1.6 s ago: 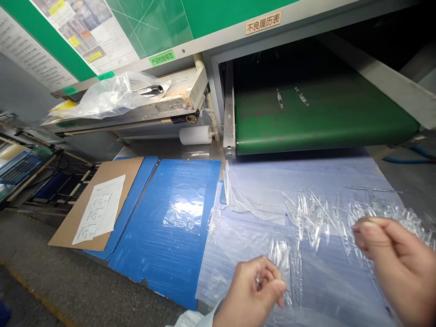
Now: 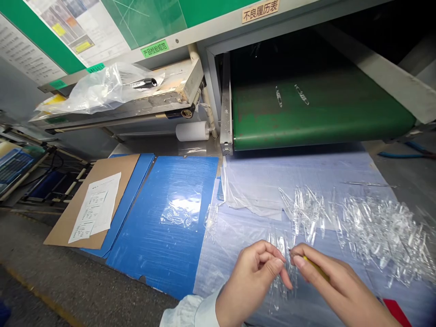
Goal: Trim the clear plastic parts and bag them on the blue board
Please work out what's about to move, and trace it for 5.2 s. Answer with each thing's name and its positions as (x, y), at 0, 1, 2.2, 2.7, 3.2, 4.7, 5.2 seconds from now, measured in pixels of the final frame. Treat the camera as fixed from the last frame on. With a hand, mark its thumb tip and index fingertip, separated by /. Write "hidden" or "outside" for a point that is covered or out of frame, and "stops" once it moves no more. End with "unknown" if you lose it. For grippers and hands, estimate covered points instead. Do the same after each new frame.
yellow utility knife: (313, 266) (310, 274) (296, 104) (325, 121) (304, 101) (285, 196) (306, 190)
bunch of clear plastic parts: hidden hidden hidden hidden hidden (260, 195) (270, 201)
clear plastic part: (279, 96) (279, 96) (279, 96) (289, 159) hidden hidden hidden
left hand: (285, 256)/(285, 263) (282, 263)/(283, 283) unknown
right hand: (289, 255)/(295, 275) (283, 271)/(284, 282) (289, 110)/(296, 106) (286, 151)/(287, 157) (294, 99)/(299, 101) (277, 193)/(281, 191) (289, 189)/(296, 194)

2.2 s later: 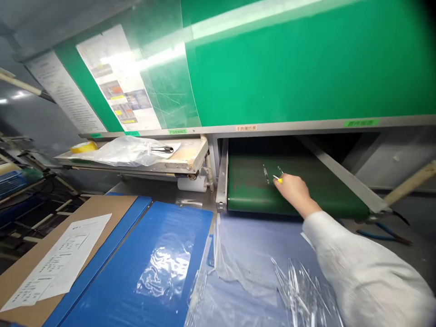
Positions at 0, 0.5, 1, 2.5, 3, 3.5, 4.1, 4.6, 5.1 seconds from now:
yellow utility knife: (279, 180) (299, 203) (285, 177) (281, 269) (300, 266) (332, 272) (299, 266) (337, 285) (334, 294)
bunch of clear plastic parts: hidden hidden hidden (253, 266) (264, 275) (271, 275) (266, 284) (273, 272) (284, 274)
clear plastic part: (266, 174) (275, 233) hidden hidden hidden hidden hidden hidden hidden
right hand: (274, 184)/(279, 181) (273, 223)/(274, 229) (278, 174)/(282, 176) (272, 265)/(276, 262) (283, 262)/(291, 270) (309, 264)/(316, 273) (291, 262)/(298, 265) (305, 259)/(307, 264) unknown

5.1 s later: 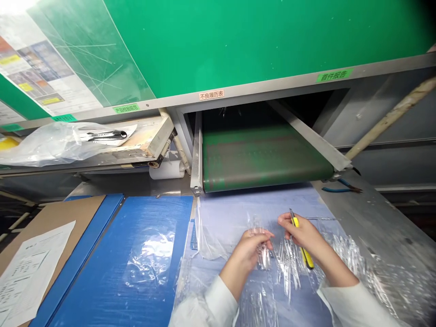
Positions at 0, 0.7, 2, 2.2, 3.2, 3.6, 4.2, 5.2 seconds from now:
yellow utility knife: (304, 251) (298, 273) outside outside (287, 312) (288, 306) (252, 290) (266, 308)
bunch of clear plastic parts: (261, 245) (243, 274) (234, 310) (234, 311) (233, 316) (232, 312) (234, 322) (234, 322)
left hand: (277, 236)/(275, 236) (262, 268)/(267, 273) (258, 311)/(258, 315) (259, 314)/(257, 323) (261, 326)/outside (253, 320)/(245, 312) (253, 321)/(248, 309) (255, 321)/(256, 320)

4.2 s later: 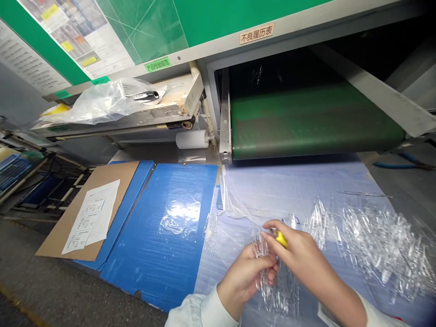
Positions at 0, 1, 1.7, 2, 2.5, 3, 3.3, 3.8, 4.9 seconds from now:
yellow utility knife: (281, 240) (296, 254) (301, 272) (301, 271) (304, 274) (304, 271) (323, 244) (284, 255) (301, 257)
bunch of clear plastic parts: (263, 260) (263, 259) (256, 251) (257, 252) (259, 253) (260, 255) (258, 263) (251, 261) (259, 261)
left hand: (283, 260)/(276, 254) (287, 259)/(284, 261) (280, 255)/(276, 264) (281, 256)/(275, 263) (285, 258)/(277, 265) (283, 262)/(279, 274) (285, 276)/(281, 283) (261, 257)/(263, 248) (274, 259)/(268, 261)
right hand: (265, 236)/(265, 235) (271, 227)/(280, 242) (280, 263)/(282, 280) (281, 264)/(283, 281) (282, 264)/(285, 283) (287, 261)/(284, 269) (304, 238)/(303, 243) (272, 250)/(280, 257) (272, 240)/(286, 254)

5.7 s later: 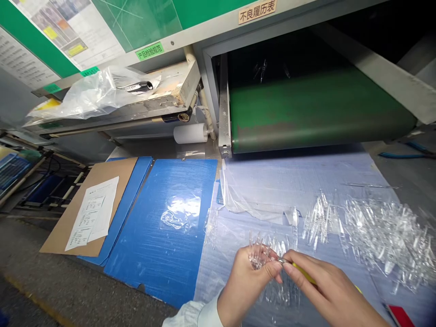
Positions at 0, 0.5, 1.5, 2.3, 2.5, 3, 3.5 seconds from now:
yellow utility knife: (302, 272) (305, 270) (290, 241) (294, 237) (294, 236) (297, 239) (304, 273)
left hand: (284, 260)/(278, 261) (280, 259)/(277, 273) (268, 255)/(272, 250) (280, 262)/(274, 255) (282, 261)/(274, 255) (285, 256)/(280, 257) (283, 260)/(278, 268)
right hand: (282, 266)/(291, 286) (280, 263)/(282, 275) (268, 237)/(271, 243) (270, 231)/(286, 244) (273, 230)/(288, 243) (277, 231)/(285, 245) (280, 264)/(285, 283)

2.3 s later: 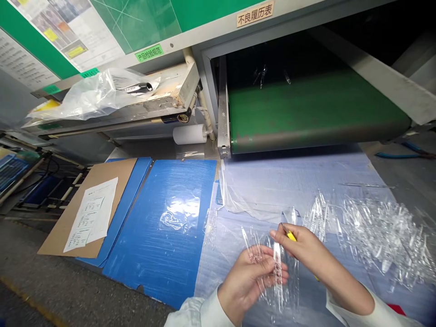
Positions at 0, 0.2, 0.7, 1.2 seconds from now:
yellow utility knife: (292, 236) (292, 236) (295, 238) (302, 272)
left hand: (278, 261)/(272, 255) (280, 260)/(273, 255) (283, 255)/(278, 257) (281, 259)/(276, 267)
right hand: (268, 230)/(284, 243) (271, 230)/(286, 242) (275, 231)/(283, 244) (278, 264)/(283, 282)

